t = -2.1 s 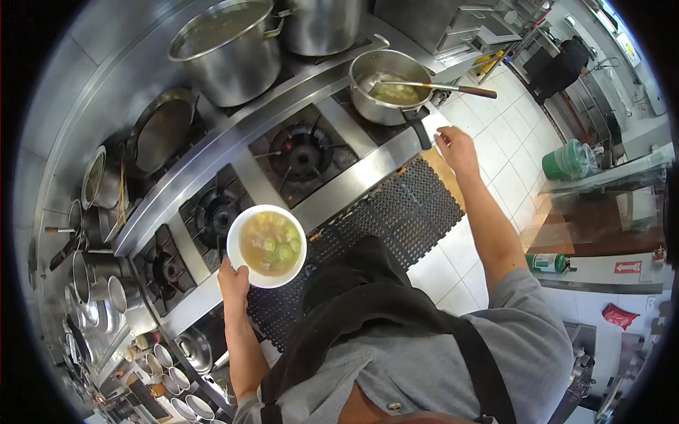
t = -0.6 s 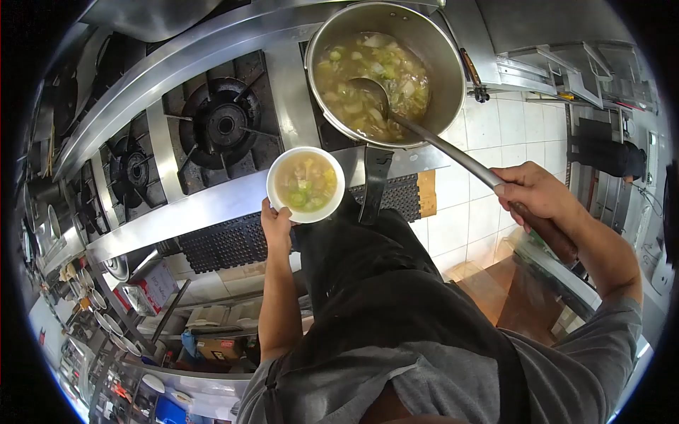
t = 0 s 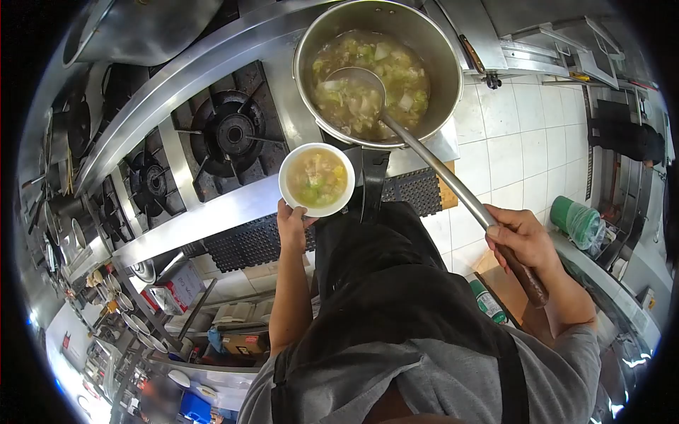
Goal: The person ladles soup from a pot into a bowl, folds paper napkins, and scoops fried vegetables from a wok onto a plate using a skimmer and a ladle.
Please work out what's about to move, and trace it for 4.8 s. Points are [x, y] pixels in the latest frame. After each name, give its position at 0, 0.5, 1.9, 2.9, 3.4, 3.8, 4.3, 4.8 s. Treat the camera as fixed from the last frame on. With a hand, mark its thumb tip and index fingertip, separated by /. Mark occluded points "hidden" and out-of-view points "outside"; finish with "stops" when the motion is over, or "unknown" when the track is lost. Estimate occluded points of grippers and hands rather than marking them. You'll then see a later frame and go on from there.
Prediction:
long steel ladle with wooden handle: [440, 172] [446, 181] [448, 204] [444, 169] [452, 183] [460, 207] [382, 315] [356, 289]
right hand: [491, 230]/[478, 223] [493, 247]/[479, 227] [492, 250]/[475, 227] [461, 188]/[451, 183] [488, 209]/[471, 192] [510, 245]/[489, 221] [452, 344]/[436, 318] [391, 315]/[391, 292]

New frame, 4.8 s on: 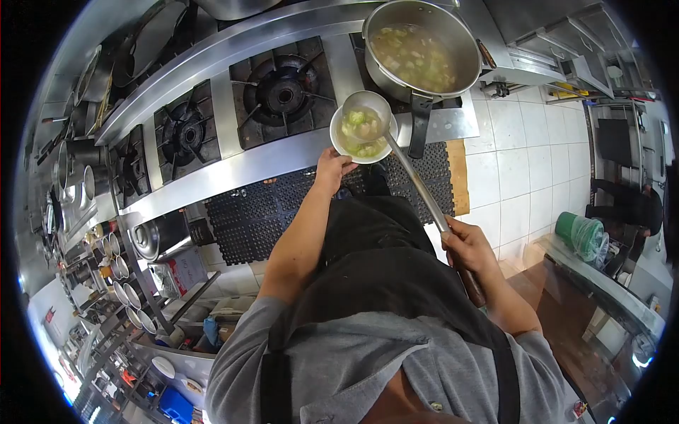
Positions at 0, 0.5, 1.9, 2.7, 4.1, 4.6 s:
white soup bowl: [362, 139] [363, 131] [312, 235] [392, 391] outside outside
long steel ladle with wooden handle: [419, 185] [438, 159] [464, 150] hidden hidden hidden
left hand: [350, 157]/[343, 147] [350, 157]/[342, 148] [311, 274]/[323, 272] [455, 390]/[450, 381] outside outside
right hand: [444, 235]/[439, 219] [471, 239]/[476, 210] [325, 198]/[317, 197] [381, 401]/[380, 392] outside outside

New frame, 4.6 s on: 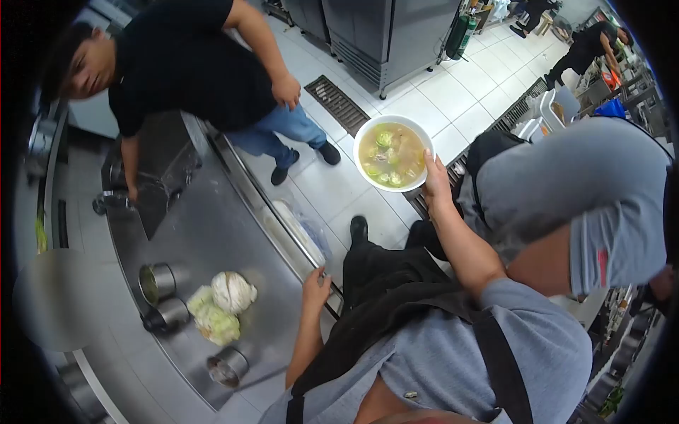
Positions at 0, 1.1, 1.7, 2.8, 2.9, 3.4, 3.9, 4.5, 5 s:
white soup bowl: [394, 154] [502, 42] [554, 45] [607, 79] [611, 84] [626, 110] [636, 140] [644, 158] [644, 158]
left hand: [328, 277]/[322, 268] [375, 83]/[368, 85] outside [587, 42]/[587, 43] [590, 53]/[589, 55] [619, 93]/[617, 96] [637, 134]/[635, 137] [646, 150]/[644, 154] [648, 152]/[646, 154]
right hand: [427, 150]/[416, 148] [521, 44]/[516, 46] [565, 52]/[562, 55] [611, 86]/[609, 87] [615, 91]/[613, 93] [629, 117]/[626, 119] [641, 146]/[639, 148] [648, 185]/[645, 189] [641, 202]/[641, 205]

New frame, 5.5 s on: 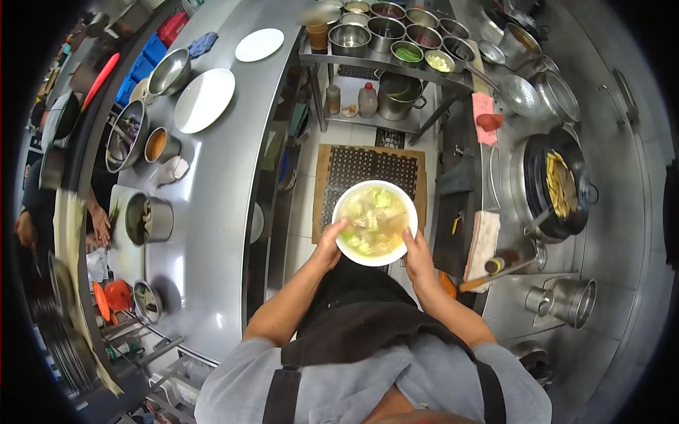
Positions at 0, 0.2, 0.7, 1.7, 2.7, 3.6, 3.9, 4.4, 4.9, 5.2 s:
white soup bowl: [375, 223] [381, 176] [383, 115] hidden [350, 84] stops
small white plate: [259, 45] [259, 45] [259, 45] [259, 45] [259, 45] [259, 45] [258, 44] [266, 72] [360, 78] [348, 77]
left hand: [345, 217]/[357, 213] [352, 167]/[362, 171] [366, 120]/[367, 119] [348, 70]/[348, 71] [349, 115]/[347, 115] [212, 74]/[208, 84] [246, 59]/[238, 64] [255, 64]/[241, 60] [349, 83]/[349, 82] [344, 82]/[338, 80]
right hand: [403, 227]/[397, 220] [411, 175]/[404, 175] [405, 103]/[399, 108] [389, 147]/[392, 137] [389, 146]/[392, 141] [375, 138]/[378, 135] [377, 138]/[379, 136] [378, 138]/[380, 136] [381, 140]/[384, 137] [391, 146]/[393, 142]

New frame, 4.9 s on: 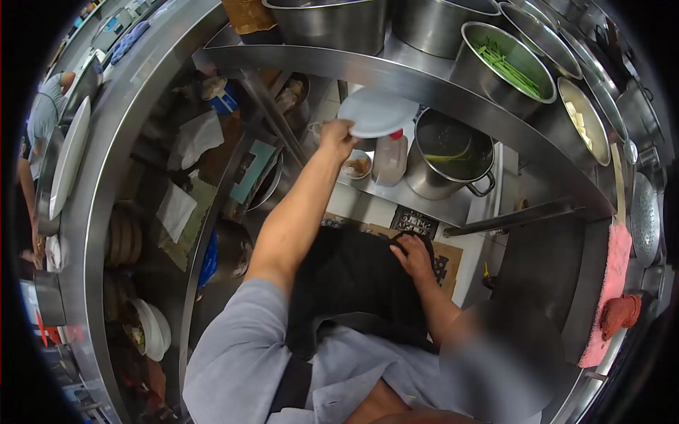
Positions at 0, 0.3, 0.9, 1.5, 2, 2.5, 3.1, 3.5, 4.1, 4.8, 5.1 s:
small white plate: [377, 112] [362, 107] [369, 118] [363, 121] stops
left hand: [351, 120]/[354, 117] [353, 114]/[345, 110] [369, 123]/[367, 114] [313, 225]/[309, 211] [309, 252]/[312, 241] [268, 234]/[270, 225] outside outside/[438, 415] [322, 299]/[324, 287] [203, 295]/[217, 290] [231, 303]/[234, 299]
right hand: [394, 248]/[401, 240] [409, 266]/[415, 258] [404, 260]/[409, 252] [403, 247]/[409, 235] [403, 296]/[411, 282] unknown

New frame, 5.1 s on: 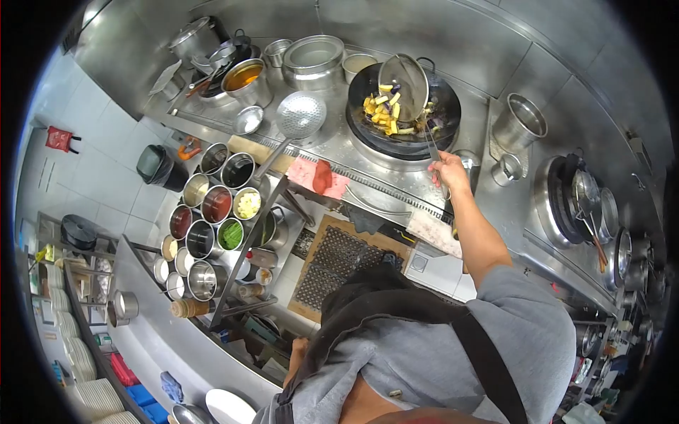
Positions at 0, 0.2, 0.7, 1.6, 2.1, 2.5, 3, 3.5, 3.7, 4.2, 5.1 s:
wire mesh skimmer: [404, 89] [397, 94] [444, 95] [442, 84] [412, 98] [398, 82] [472, 77] [460, 79] [439, 97] [393, 82] [442, 85]
eggplant pieces: [385, 111] [395, 116] [394, 113] [407, 115] [385, 108] [397, 112] [408, 110] [408, 110] [412, 112] [388, 113] [399, 108]
left hand: [307, 338]/[308, 338] [302, 321]/[304, 323] [307, 329]/[305, 330] [306, 309]/[302, 303] [302, 326]/[304, 325] [308, 321]/[307, 316] [313, 308]/[308, 299] [311, 306]/[306, 299] [312, 310]/[306, 302] [303, 325]/[304, 322] [309, 306]/[305, 299]
right hand: [434, 164]/[429, 159] [445, 180]/[438, 169] [450, 157]/[449, 155] [465, 159]/[463, 148] [416, 145]/[414, 144] [436, 156]/[429, 148] [487, 151]/[489, 142] [480, 148]/[477, 140] [453, 155]/[450, 149] [436, 158]/[429, 148] [462, 153]/[462, 145]

